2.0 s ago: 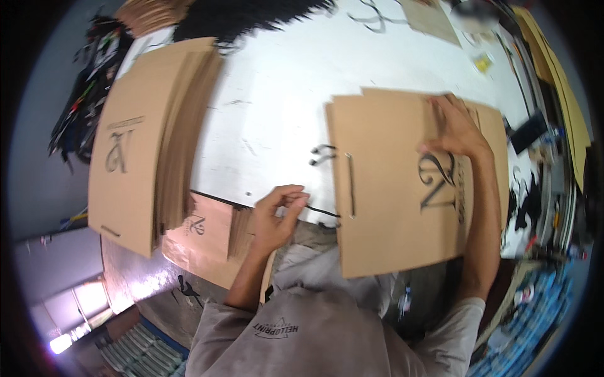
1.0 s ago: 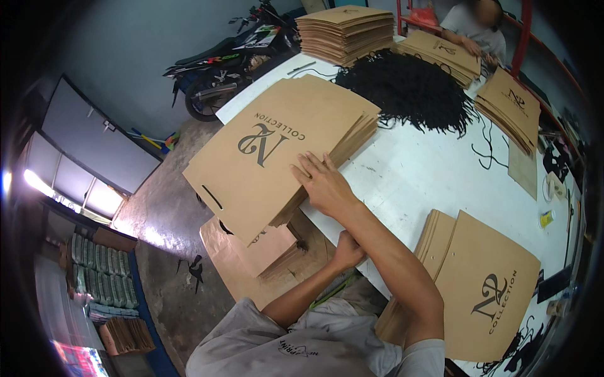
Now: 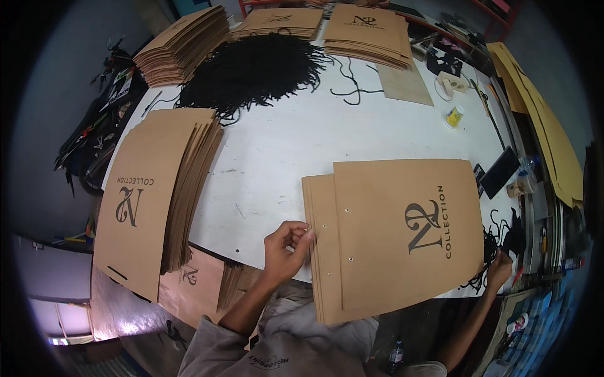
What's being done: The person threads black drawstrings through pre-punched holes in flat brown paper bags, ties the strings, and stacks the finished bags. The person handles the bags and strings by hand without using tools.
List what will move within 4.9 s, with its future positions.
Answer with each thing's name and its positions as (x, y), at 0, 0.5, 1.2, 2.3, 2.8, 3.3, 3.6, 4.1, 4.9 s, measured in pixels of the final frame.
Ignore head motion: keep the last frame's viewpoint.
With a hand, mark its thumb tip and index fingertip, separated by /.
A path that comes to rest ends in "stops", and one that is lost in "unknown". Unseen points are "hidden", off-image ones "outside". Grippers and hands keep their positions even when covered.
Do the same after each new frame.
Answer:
brown paper bag with logo: (411, 231) (410, 233) (379, 243) stops
black drawstring: (494, 251) (440, 240) (389, 248) (331, 218) stops
left hand: (312, 235)/(306, 227) (352, 236)/(332, 206) (316, 250)/(319, 229) (298, 249)/(296, 240) (306, 253)/(306, 241) (310, 248)/(312, 242) (304, 245)/(310, 242) (306, 261)/(306, 245) (280, 272)/(287, 272)
right hand: (498, 253)/(499, 252) (403, 246)/(403, 240) (333, 248)/(334, 243) (316, 251)/(313, 247) (320, 244)/(317, 245) (320, 246)/(318, 245) (323, 242)/(319, 242) (314, 248)/(314, 246) (315, 250)/(314, 246)

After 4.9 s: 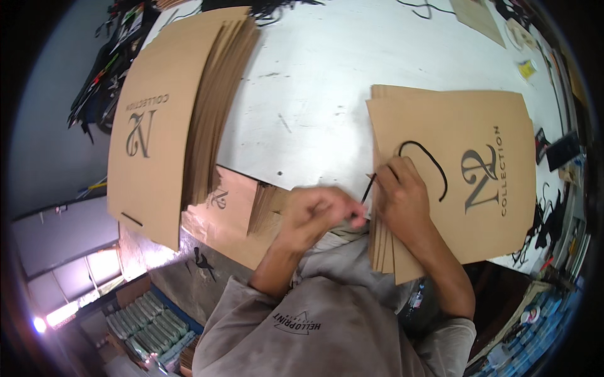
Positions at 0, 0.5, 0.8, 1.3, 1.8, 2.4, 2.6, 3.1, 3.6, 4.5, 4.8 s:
brown paper bag with logo: (455, 181) (456, 176) (457, 175) (455, 174) (462, 167) (468, 168) (465, 166) (471, 164) (466, 161) (454, 162) (481, 105)
black drawstring: (408, 142) (404, 137) (406, 144) (408, 142) (401, 150) (400, 169) (396, 173) (395, 167) (392, 169) (396, 164) (434, 107)
left hand: (340, 210)/(348, 210) (375, 209)/(372, 199) (390, 207)/(386, 201) (384, 218)/(386, 196) (381, 214)/(376, 194) (388, 225)/(401, 199) (378, 232)/(400, 198) (372, 208)/(369, 206) (385, 211)/(393, 205) (342, 184)/(333, 160) (332, 178)/(325, 157)
right hand: (379, 179)/(379, 175) (447, 195)/(451, 196) (428, 220)/(432, 213) (404, 217)/(410, 214) (401, 216)/(407, 208) (384, 246)/(380, 242) (368, 261)/(369, 259) (385, 213)/(383, 203) (396, 212)/(395, 208) (455, 125)/(459, 75) (525, 69)/(542, 57)

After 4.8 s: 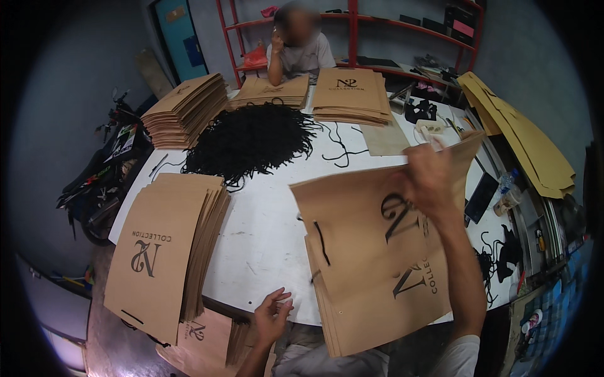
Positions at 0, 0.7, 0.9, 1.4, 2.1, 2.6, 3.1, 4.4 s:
brown paper bag with logo: (382, 221) (371, 274) (380, 276) (386, 286) (388, 290) (382, 292) (383, 294) (381, 299)
black drawstring: (322, 243) hidden hidden hidden (322, 337) stops
black drawstring: hidden hidden hidden (481, 241) (471, 250) (389, 280) (389, 287) (385, 291)
left hand: (288, 302)/(281, 289) (281, 287)/(280, 279) (297, 284)/(287, 266) (305, 292)/(300, 278) (323, 292)/(314, 282) (328, 303)/(324, 288) (327, 301)/(326, 292) (324, 305)/(323, 296)
right hand: (396, 182)/(403, 165) (457, 288)/(461, 284) (490, 278)/(492, 277) (479, 235)/(485, 238) (460, 256)/(459, 251) (342, 293)/(341, 289) (340, 299)/(340, 294) (336, 301)/(335, 297)

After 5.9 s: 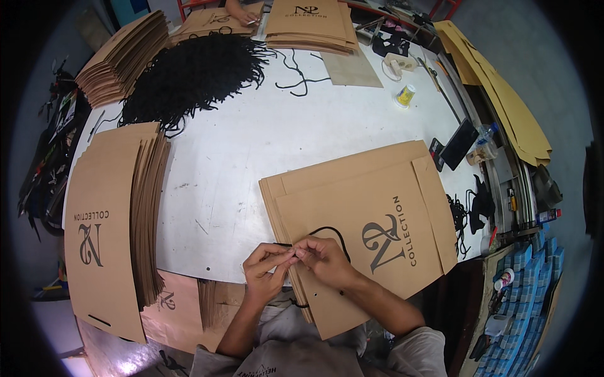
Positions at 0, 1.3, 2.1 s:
left hand: (292, 258)/(293, 250) (264, 268)/(261, 267) (268, 266)/(268, 264)
right hand: (296, 251)/(290, 254) (286, 261)/(289, 254) (345, 274)/(346, 268)

